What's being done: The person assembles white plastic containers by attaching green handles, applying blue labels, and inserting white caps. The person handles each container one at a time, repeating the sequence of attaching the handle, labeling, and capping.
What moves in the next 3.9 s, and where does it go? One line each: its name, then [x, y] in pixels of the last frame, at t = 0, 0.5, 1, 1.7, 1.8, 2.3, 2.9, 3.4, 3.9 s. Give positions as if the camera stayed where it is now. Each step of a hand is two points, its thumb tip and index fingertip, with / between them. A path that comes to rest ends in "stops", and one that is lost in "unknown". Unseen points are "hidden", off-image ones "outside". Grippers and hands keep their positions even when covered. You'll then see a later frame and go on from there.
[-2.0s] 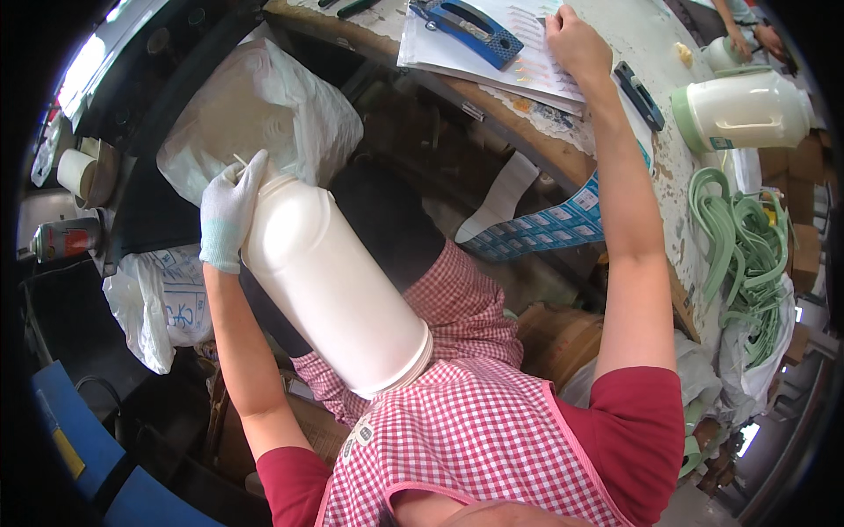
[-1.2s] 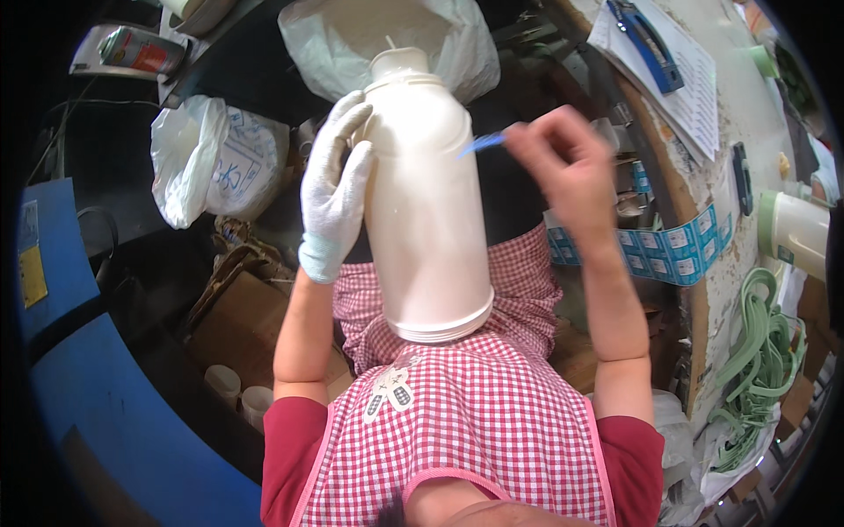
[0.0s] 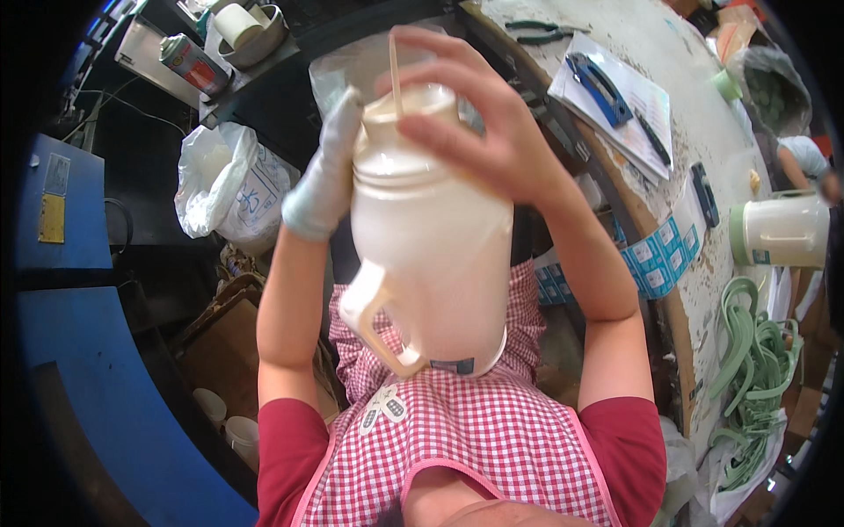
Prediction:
white plastic jug body: [429, 237] [420, 211] [228, 204] [309, 198] [310, 201] [307, 212] [309, 176] [244, 78] outside
white plastic jug body: hidden hidden hidden hidden hidden hidden hidden outside [464, 153]
left hand: [339, 102]/[410, 95] [343, 167]/[391, 115] [194, 235]/[158, 202] [349, 224]/[293, 161] [350, 224]/[294, 162] [365, 242]/[326, 179] [345, 217]/[290, 127] [190, 237]/[253, 191] unknown
right hand: [416, 118]/[416, 76] outside/[467, 29] [422, 113]/[422, 110] [474, 143]/[474, 137] [469, 147]/[468, 140] [379, 250]/[338, 234] [385, 204]/[327, 189] unknown

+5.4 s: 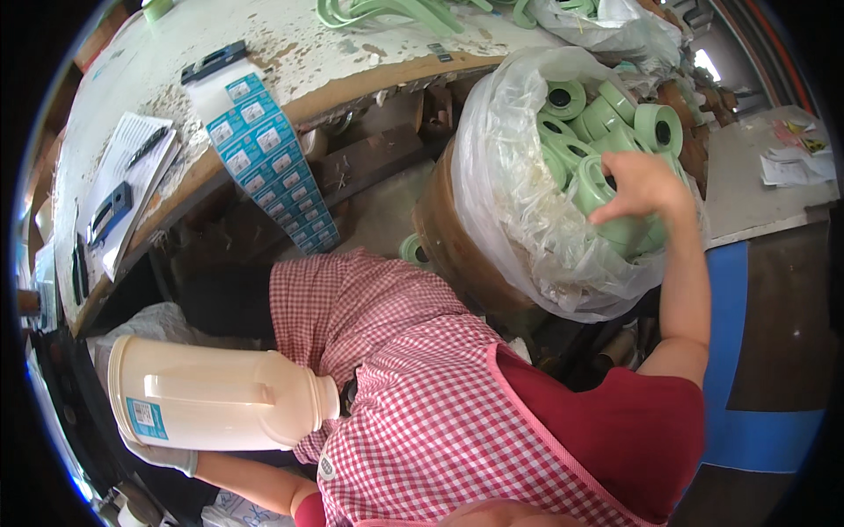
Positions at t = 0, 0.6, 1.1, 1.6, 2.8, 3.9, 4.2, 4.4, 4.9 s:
white plastic jug body: [222, 395] [230, 469] outside [196, 514] [203, 409] [221, 447] [220, 445] [207, 447] [194, 486]
green round jug base: [609, 198] [124, 469] [165, 493] [176, 493] [116, 371] hidden hidden hidden hidden
green plastic carry handle: hidden hidden hidden hidden hidden [137, 429] [158, 424] [163, 422] [102, 440]
left hand: [128, 431]/[118, 405] [169, 491]/[152, 451] outside/[168, 525] [259, 503]/[190, 511] [257, 450]/[232, 442] [194, 493]/[182, 472] [204, 485]/[190, 468] [194, 477]/[177, 450] [188, 500]/[173, 492]
right hand: [603, 211]/[617, 170] [132, 397]/[93, 396] [120, 399]/[131, 436] [217, 476]/[145, 470] [174, 142]/[161, 124] [123, 376]/[117, 367] [138, 375]/[135, 361] [133, 359]/[136, 372] [103, 394]/[108, 423]

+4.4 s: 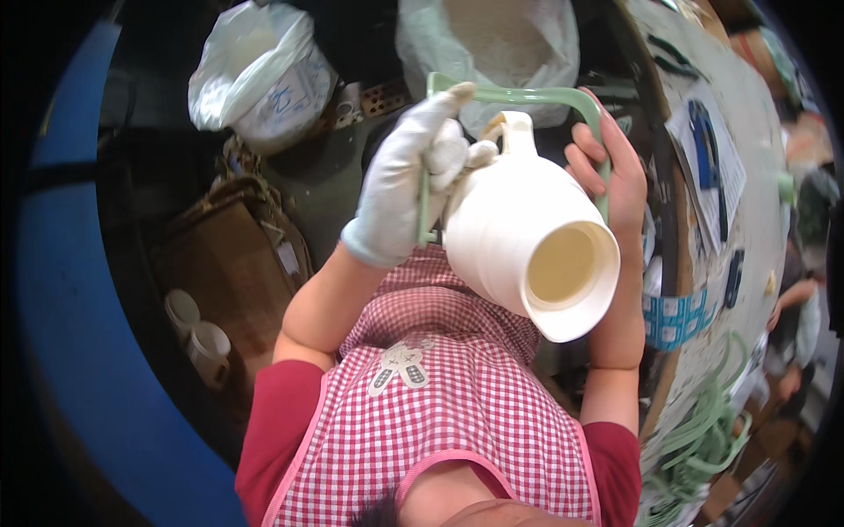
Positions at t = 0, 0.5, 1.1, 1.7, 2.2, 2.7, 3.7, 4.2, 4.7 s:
white plastic jug body: [527, 237] [516, 213] [808, 283] [789, 314] stops
white plastic jug body: [210, 353] [210, 353] [210, 353] [210, 353] [210, 353] [203, 345] [179, 306] [244, 337] [498, 222]
green round jug base: hidden hidden [761, 241] [755, 296] stops
green plastic carry handle: [521, 96] [628, 27] hidden hidden hidden hidden hidden hidden hidden
strip of blue labels: [675, 318] [675, 318] [675, 318] [631, 314] [640, 314] [648, 305] [680, 303] [658, 298] [651, 313]
left hand: [433, 101]/[472, 88] [426, 86]/[437, 50] [219, 269]/[202, 264] [188, 206]/[164, 200] [221, 258]/[196, 260] [219, 327]/[214, 347] [183, 318]/[183, 332] [287, 367]/[282, 354] [379, 255]/[384, 237]
right hand: [610, 117]/[579, 89] [654, 92]/[596, 28] [821, 298]/[818, 306] [714, 303]/[724, 297] [714, 300]/[721, 298] [728, 299]/[741, 293] [745, 304]/[752, 300] [722, 309]/[739, 295] [713, 314]/[719, 314]

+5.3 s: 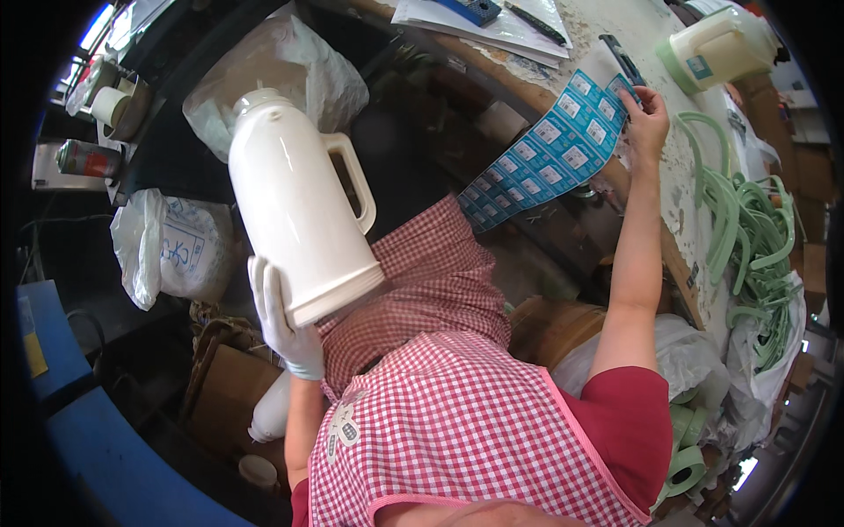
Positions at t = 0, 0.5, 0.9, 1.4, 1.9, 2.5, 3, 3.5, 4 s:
white plastic jug body: [303, 208] [315, 215] [318, 207] [312, 210] [309, 208] [302, 215] [302, 213] [267, 229] [296, 216]
blue barcode label: [621, 90] [622, 87] [622, 85] [623, 83] [478, 135] [340, 252] [339, 252] [354, 306] hidden
strip of blue labels: [554, 152] [555, 153] [549, 147] [548, 149] [515, 146] stops
left hand: [289, 286]/[263, 262] [351, 308]/[316, 267] [318, 292]/[279, 259] [252, 276]/[244, 233] [295, 259]/[291, 228] [321, 275]/[306, 238] [320, 275]/[305, 237] [169, 159]/[211, 137] [234, 152]/[293, 102]
right hand: [623, 88]/[633, 86] [621, 84]/[631, 79] [622, 83]/[632, 77] [619, 81]/[628, 78] [525, 155]/[528, 144] [355, 244]/[350, 230] [362, 249]/[364, 218] [292, 276]/[295, 254] [295, 153]/[336, 138]

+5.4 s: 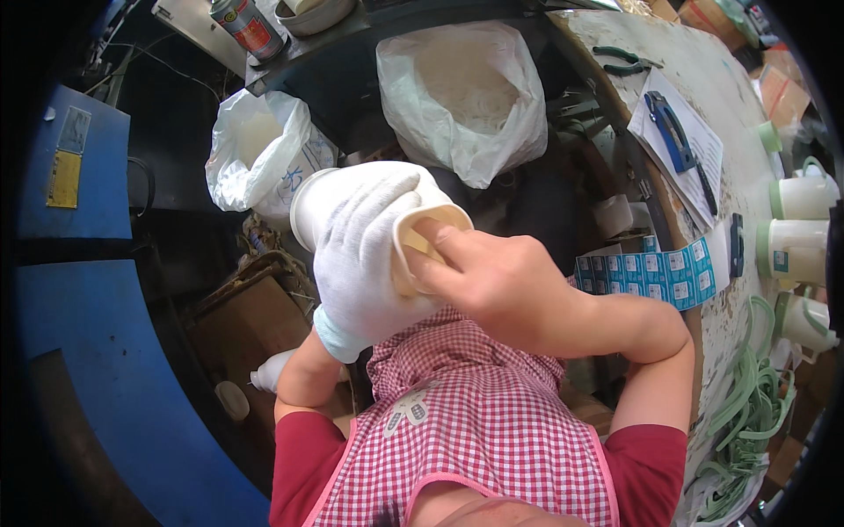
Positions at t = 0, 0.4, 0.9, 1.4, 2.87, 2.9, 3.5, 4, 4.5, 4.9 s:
white plastic jug body: hidden hidden hidden hidden hidden hidden hidden hidden [512, 127] [483, 107]
white plastic jug body: [382, 227] [406, 223] [505, 234] [452, 249] [468, 250] [470, 248] [417, 90] outside hidden hidden
slim black knife: [707, 188] [707, 188] [707, 167] [712, 160] hidden hidden [709, 174] stops
left hand: [443, 274]/[419, 200] [421, 276]/[371, 186] [423, 119]/[422, 112] [467, 120]/[433, 122] [474, 118]/[454, 122] [484, 118]/[458, 120] [323, 234]/[351, 198] [258, 39]/[356, 21] unknown
right hand: [449, 280]/[421, 253] [503, 279]/[463, 258] [705, 165]/[710, 170] [709, 152]/[714, 164] [686, 139]/[705, 138] [692, 138]/[712, 135] outside unknown

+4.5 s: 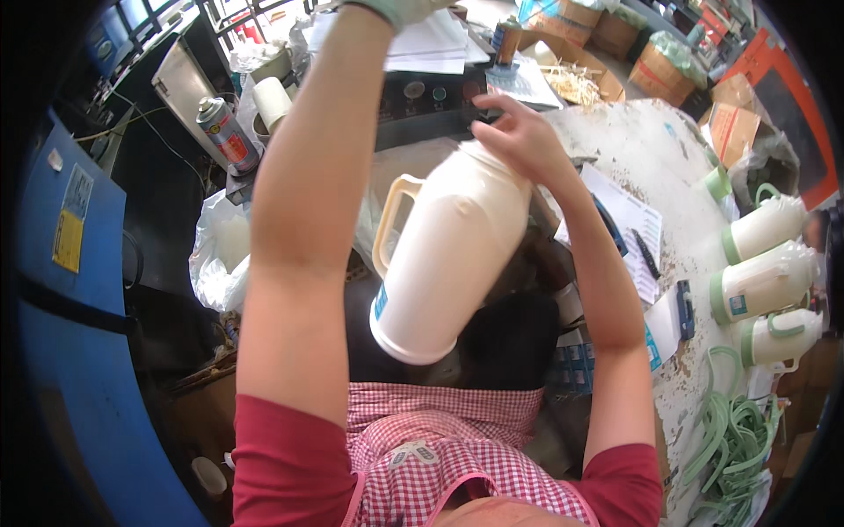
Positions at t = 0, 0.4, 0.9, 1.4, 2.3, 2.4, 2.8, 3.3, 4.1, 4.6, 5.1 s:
white plastic jug body: [446, 253] [427, 229] [395, 268] [397, 309] [398, 383] [395, 389] [392, 394] [399, 376] [431, 378] [433, 367] [357, 363]
green round jug base: hidden hidden hidden outside [405, 265] [393, 290] [390, 310] [401, 292] [451, 273] [443, 263] [465, 298]
left hand: outside [312, 257]/[318, 243] [334, 184]/[339, 158] [371, 197]/[388, 189] [286, 266]/[337, 225] [307, 303]/[324, 240] [360, 402]/[348, 282] [380, 311]/[367, 268] [420, 247]/[424, 249] [400, 267]/[412, 243] [333, 298]/[345, 284]
right hand: [479, 134]/[482, 111] [434, 120]/[445, 111] [642, 456]/[656, 452] outside [507, 238]/[439, 226] [498, 251]/[429, 233] [412, 378]/[434, 277] [418, 340]/[438, 268] [439, 309]/[467, 254] [452, 299]/[474, 243] [733, 368]/[737, 369]

